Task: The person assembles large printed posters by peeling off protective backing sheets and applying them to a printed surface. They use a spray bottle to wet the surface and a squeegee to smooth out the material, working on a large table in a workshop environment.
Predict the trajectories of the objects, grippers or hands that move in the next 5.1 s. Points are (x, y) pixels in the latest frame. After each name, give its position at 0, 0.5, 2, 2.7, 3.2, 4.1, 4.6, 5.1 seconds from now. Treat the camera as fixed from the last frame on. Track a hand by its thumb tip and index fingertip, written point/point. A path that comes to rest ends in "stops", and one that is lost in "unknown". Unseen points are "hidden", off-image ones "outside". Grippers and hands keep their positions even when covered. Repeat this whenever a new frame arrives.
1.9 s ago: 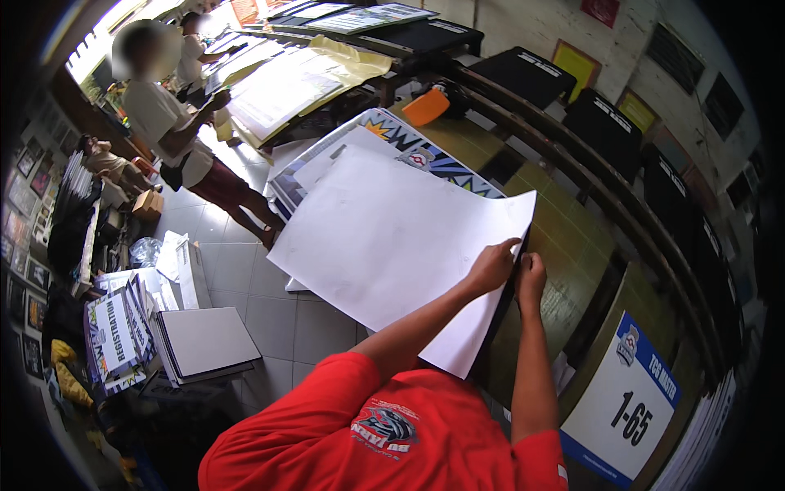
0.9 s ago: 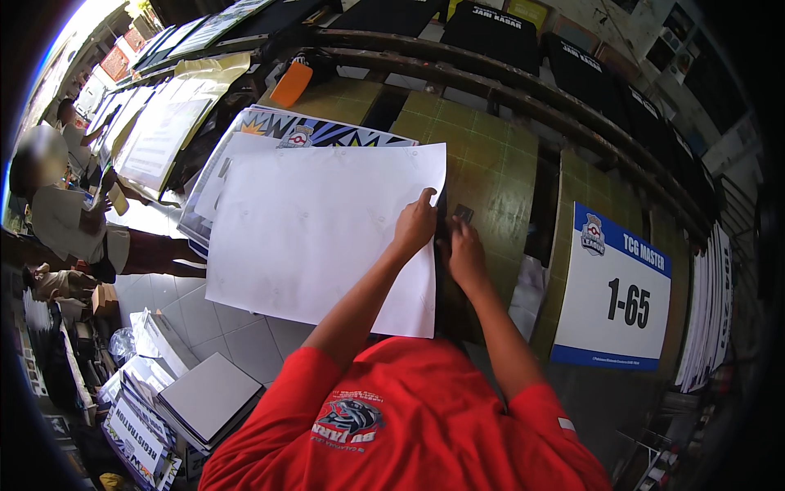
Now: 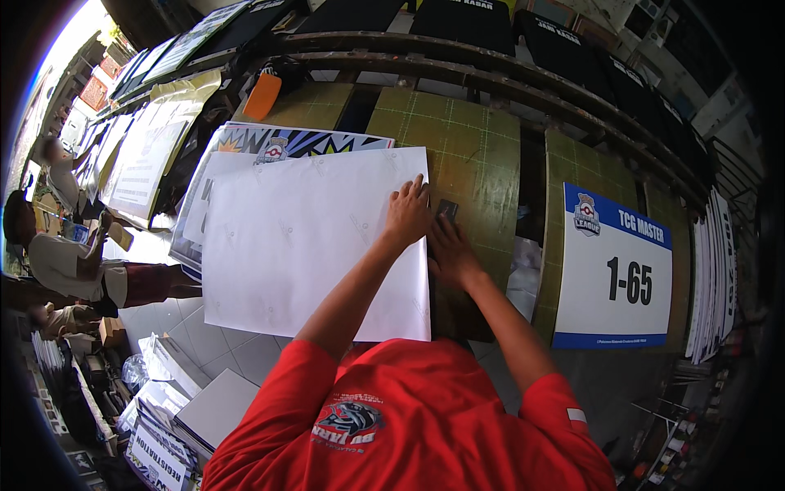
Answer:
left hand: (426, 212)/(429, 184) (423, 210)/(427, 178) (425, 211)/(423, 179) (426, 213)/(423, 180) (431, 204)/(422, 180) (422, 169)/(415, 169) stops
right hand: (427, 259)/(429, 224) (427, 260)/(428, 224) (432, 191)/(431, 169) stops

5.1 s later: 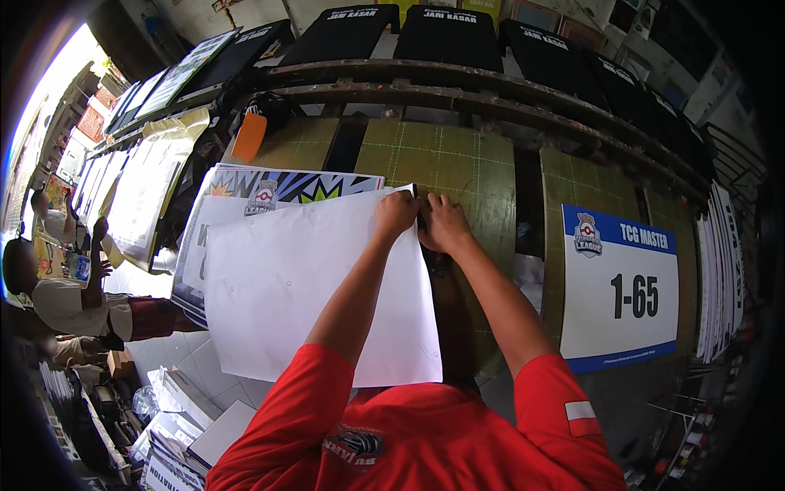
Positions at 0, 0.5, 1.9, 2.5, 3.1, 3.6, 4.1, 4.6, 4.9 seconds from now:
left hand: (416, 200)/(408, 204) (402, 202)/(396, 206) (414, 259)/(400, 210) (418, 245)/(411, 224) (409, 244)/(407, 222) (408, 243)/(403, 220) (396, 247)/(393, 220) (392, 244)/(390, 222) (416, 271)/(398, 235)
right hand: (424, 230)/(424, 202) (423, 233)/(423, 198) (420, 244)/(419, 207) (420, 243)/(420, 207) (417, 248)/(415, 206) (427, 278)/(420, 222) unknown

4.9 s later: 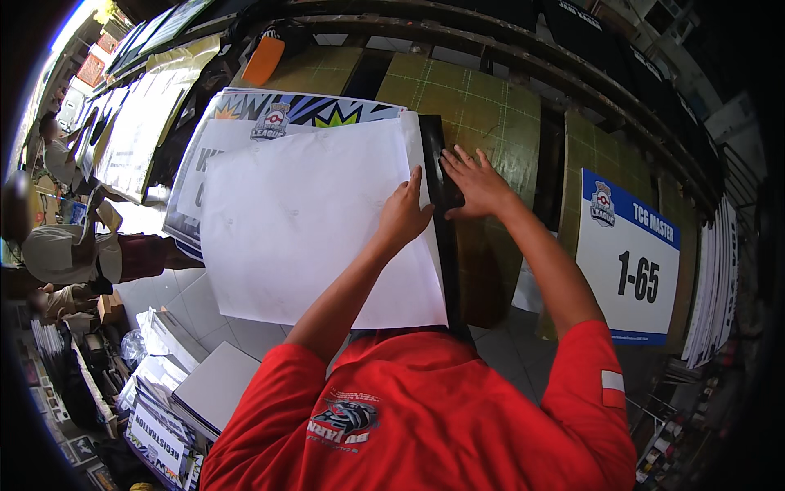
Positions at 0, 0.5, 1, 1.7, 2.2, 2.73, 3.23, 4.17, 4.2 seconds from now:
left hand: (431, 208)/(415, 169) (445, 247)/(432, 180) (431, 249)/(425, 180) unknown
right hand: (448, 216)/(446, 158) (455, 218)/(450, 160) (454, 219)/(450, 158) (451, 237)/(465, 175) (453, 312)/(456, 241) unknown

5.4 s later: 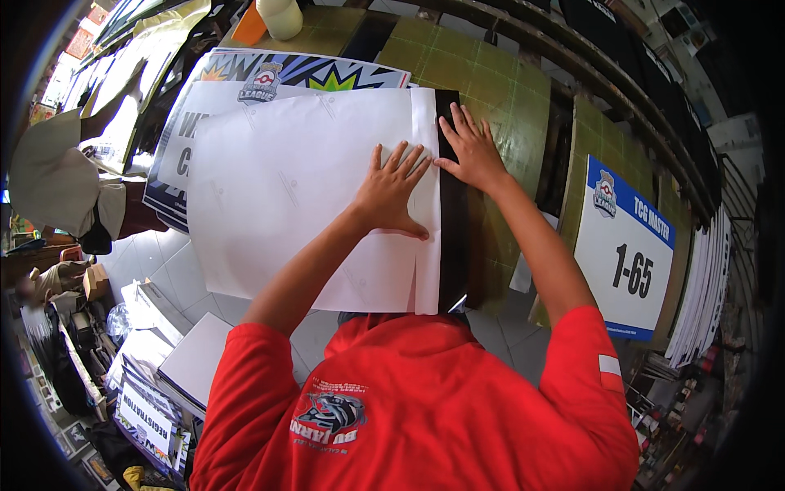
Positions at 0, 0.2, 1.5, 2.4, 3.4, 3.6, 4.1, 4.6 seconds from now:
large white sheet with peel-off backing: (319, 196) (319, 193) (333, 214) (340, 217) (340, 217) (334, 214) (323, 199) (323, 194)
left hand: (424, 235)/(427, 156) (423, 233)/(427, 156) (417, 219)/(427, 150) (439, 226)/(438, 186) unknown
right hand: (436, 160)/(444, 119) (438, 180)/(445, 136) (447, 266)/(462, 230) (481, 263)/(494, 241) (463, 292)/(474, 278) (459, 267)/(461, 242) (447, 142)/(437, 126) (437, 93)/(430, 82)

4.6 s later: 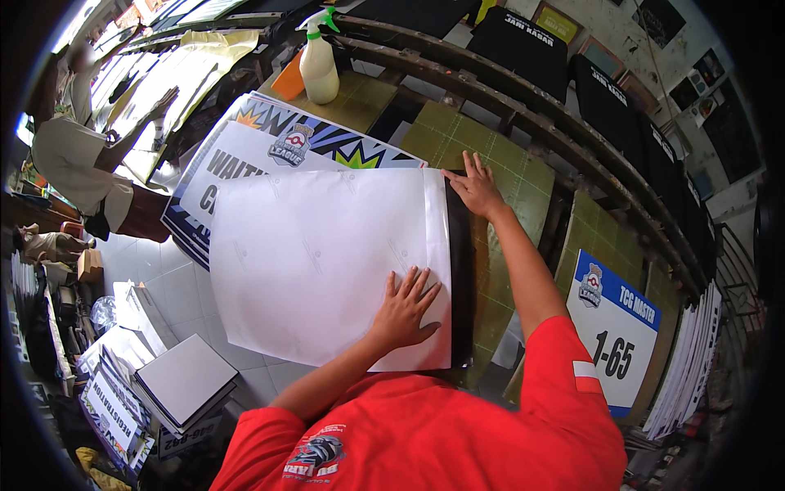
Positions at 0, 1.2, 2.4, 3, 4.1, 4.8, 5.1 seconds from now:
large white sheet with peel-off backing: (334, 264) (374, 277) stops
white spray bottle with green nozzle: (319, 65) (323, 75) (626, 425) (618, 455) (582, 450) (594, 441) (600, 435)
left hand: (438, 326)/(438, 284) (325, 51)/(319, 38) (633, 433)/(633, 424) (608, 467)/(626, 449) (578, 464)/(575, 454) (596, 456)/(591, 443) (602, 449)/(597, 437)
right hand: (450, 183)/(446, 171) (474, 387)/(482, 367) (610, 451)/(642, 436) (635, 449)/(643, 442) (615, 429)/(608, 428) (626, 417)/(618, 416) (631, 408)/(622, 409)

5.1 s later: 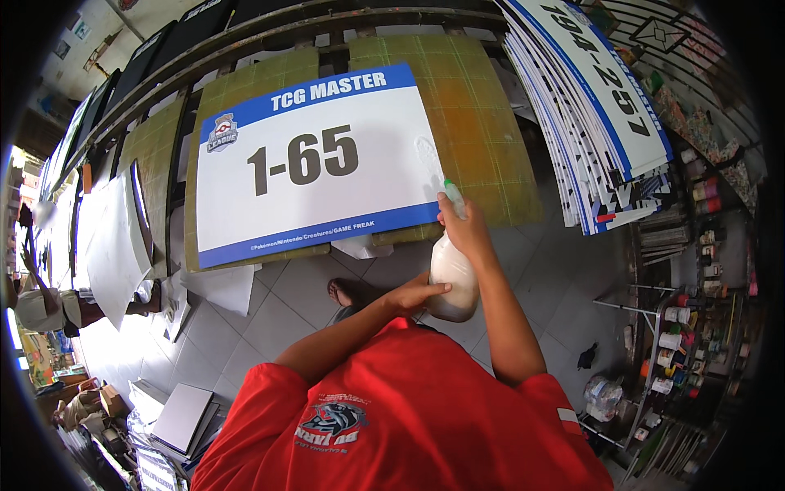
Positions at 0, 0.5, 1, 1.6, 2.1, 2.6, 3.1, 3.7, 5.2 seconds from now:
white spray bottle with green nozzle: (453, 265) (454, 237) (455, 209) (452, 192) (457, 259) (452, 304) (444, 312) (282, 357) (96, 150)
left hand: (451, 287)/(459, 272) (454, 253)/(457, 244) (457, 223)/(456, 218) (453, 207)/(454, 201) (457, 278)/(462, 265) (451, 330)/(455, 315) (440, 339)/(447, 313) (295, 350)/(296, 315) (207, 387)/(211, 390)
right hand: (441, 196)/(441, 208) (444, 158)/(442, 174) (441, 128)/(441, 143) (439, 108)/(438, 127) (441, 182)/(440, 197) (435, 243)/(440, 250) (439, 255)/(442, 261) (271, 317)/(274, 292) (80, 133)/(87, 125)

